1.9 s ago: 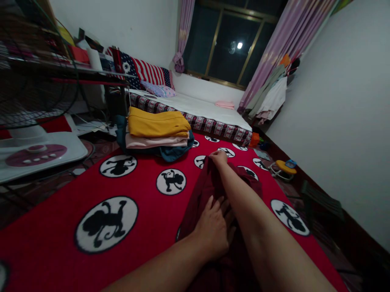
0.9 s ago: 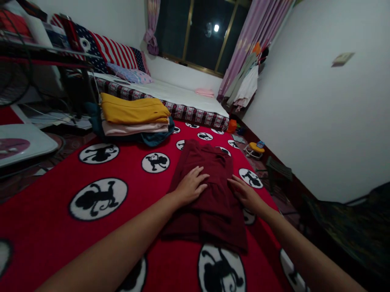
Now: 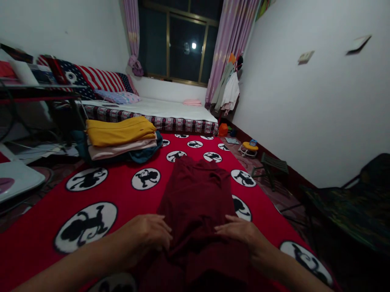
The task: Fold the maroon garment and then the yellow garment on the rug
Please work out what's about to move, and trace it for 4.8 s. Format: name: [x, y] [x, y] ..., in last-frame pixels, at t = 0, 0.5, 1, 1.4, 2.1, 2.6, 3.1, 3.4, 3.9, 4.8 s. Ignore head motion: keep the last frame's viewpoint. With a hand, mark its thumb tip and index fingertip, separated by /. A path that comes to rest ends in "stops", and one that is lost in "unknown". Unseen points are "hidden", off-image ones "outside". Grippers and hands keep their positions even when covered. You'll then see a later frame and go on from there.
maroon zip-neck garment: [198, 215] [200, 180] [200, 184] [200, 184] [198, 184] [202, 185] [207, 180] [204, 187] [201, 189] [200, 164]
left hand: [161, 245]/[170, 255] [182, 170]/[178, 166] [175, 187]/[180, 184] [193, 171]/[193, 164] [169, 200]/[174, 185] [176, 200]/[189, 189] [173, 193]/[183, 188] [180, 205]/[180, 206] [185, 178]/[175, 165] [178, 193]/[186, 192]
right hand: [227, 251]/[214, 239] [221, 182]/[225, 174] [226, 195]/[221, 190] [206, 172]/[208, 164] [220, 196]/[221, 185] [229, 207]/[228, 199] [243, 193]/[240, 194] [246, 199]/[239, 198] [217, 178]/[222, 178] [226, 179]/[225, 174]

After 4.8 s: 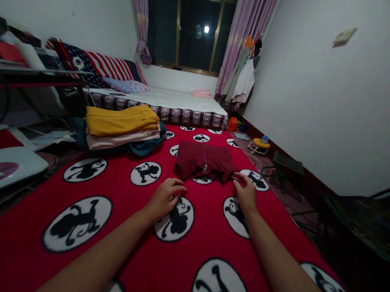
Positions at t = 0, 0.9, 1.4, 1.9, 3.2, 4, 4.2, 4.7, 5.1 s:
maroon zip-neck garment: [205, 161] [205, 161] [205, 158] [206, 159] [214, 190] [212, 192] [213, 191] [211, 193] [233, 149]
left hand: [179, 192]/[188, 190] [175, 185]/[183, 178] [190, 162]/[181, 152] [196, 166]/[198, 159] [183, 201]/[185, 189] [179, 205]/[177, 188] [194, 195]/[200, 191] [229, 244]/[234, 245] [191, 178]/[196, 176]

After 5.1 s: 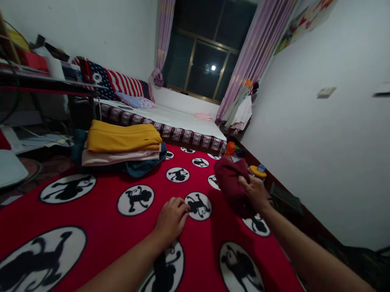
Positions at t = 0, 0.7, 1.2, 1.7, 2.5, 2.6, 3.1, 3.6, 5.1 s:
maroon zip-neck garment: [233, 185] [210, 161] [213, 161] [211, 161] [215, 163] stops
left hand: [185, 212]/[190, 210] [184, 218]/[192, 211] [183, 218]/[191, 212] [184, 217]/[192, 211] [184, 217]/[192, 212] [185, 217]/[193, 212] [184, 217]/[192, 212] [185, 214]/[191, 211] [114, 136]/[109, 132]
right hand: [238, 177]/[240, 185] [220, 157]/[225, 158] [225, 161]/[226, 158] [212, 164]/[216, 162] [206, 169]/[204, 162] [195, 169]/[194, 163] [211, 158]/[215, 156] [211, 173]/[222, 170] [191, 201]/[189, 197]

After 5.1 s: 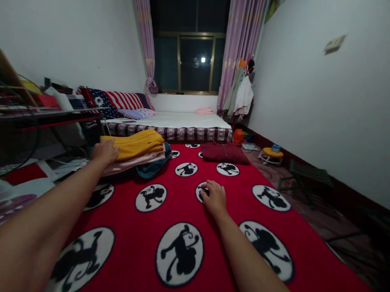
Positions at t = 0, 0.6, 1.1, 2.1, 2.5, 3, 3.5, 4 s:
yellow long-sleeved top: [133, 144] [138, 140] [160, 220] [194, 200] [199, 204] [215, 232] [217, 235] [217, 237]
left hand: [120, 147]/[115, 144] [126, 153]/[123, 148] [114, 206]/[113, 198] [146, 178]/[143, 177] [191, 239]/[194, 217] [89, 192]/[90, 191] [172, 196]/[169, 181] [161, 196]/[167, 191]
right hand: [203, 191]/[201, 188] [205, 182]/[204, 182] [171, 212]/[172, 194] [259, 167]/[268, 165] [217, 232]/[208, 210] [271, 226]/[265, 230] [227, 186]/[233, 166] [237, 175]/[239, 181]

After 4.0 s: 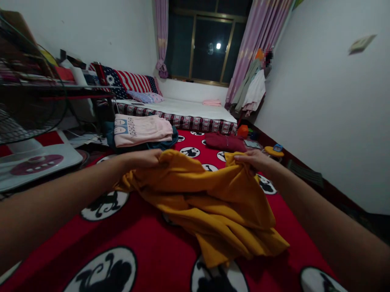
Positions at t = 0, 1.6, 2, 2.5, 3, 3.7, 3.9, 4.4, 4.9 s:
yellow long-sleeved top: [210, 199] [185, 214] [189, 209] [191, 207] [192, 205] [198, 196] [198, 196] [196, 189] [195, 195]
left hand: [170, 164]/[174, 162] [114, 203]/[116, 206] [201, 208]/[206, 190] [198, 191]/[201, 188] [176, 160]/[174, 157] [162, 193]/[164, 191] [127, 238]/[141, 219] [103, 224]/[120, 235] unknown
right hand: [234, 156]/[235, 162] [257, 280]/[243, 266] [241, 176]/[244, 165] unknown

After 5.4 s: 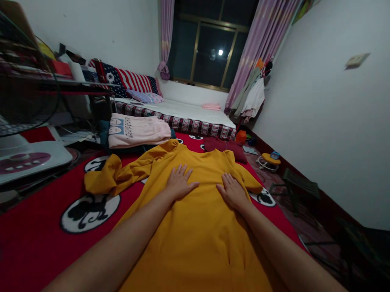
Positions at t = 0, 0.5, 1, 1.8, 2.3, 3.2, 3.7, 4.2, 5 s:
yellow long-sleeved top: [198, 211] [198, 211] [198, 211] [198, 211] [198, 211] [181, 205] [182, 208] [185, 213] [189, 219]
left hand: [199, 182]/[191, 169] [199, 182]/[192, 169] [199, 181]/[192, 169] [186, 174]/[183, 165] [183, 157]/[181, 150] [120, 165]/[117, 159] [116, 158]/[116, 157] [196, 202]/[205, 178] [129, 229]/[130, 230]
right hand: [216, 184]/[220, 176] [197, 162]/[198, 157] [203, 159]/[203, 154] [197, 176]/[200, 169] [198, 177]/[200, 170] [198, 177]/[200, 171] [202, 174]/[201, 171] unknown

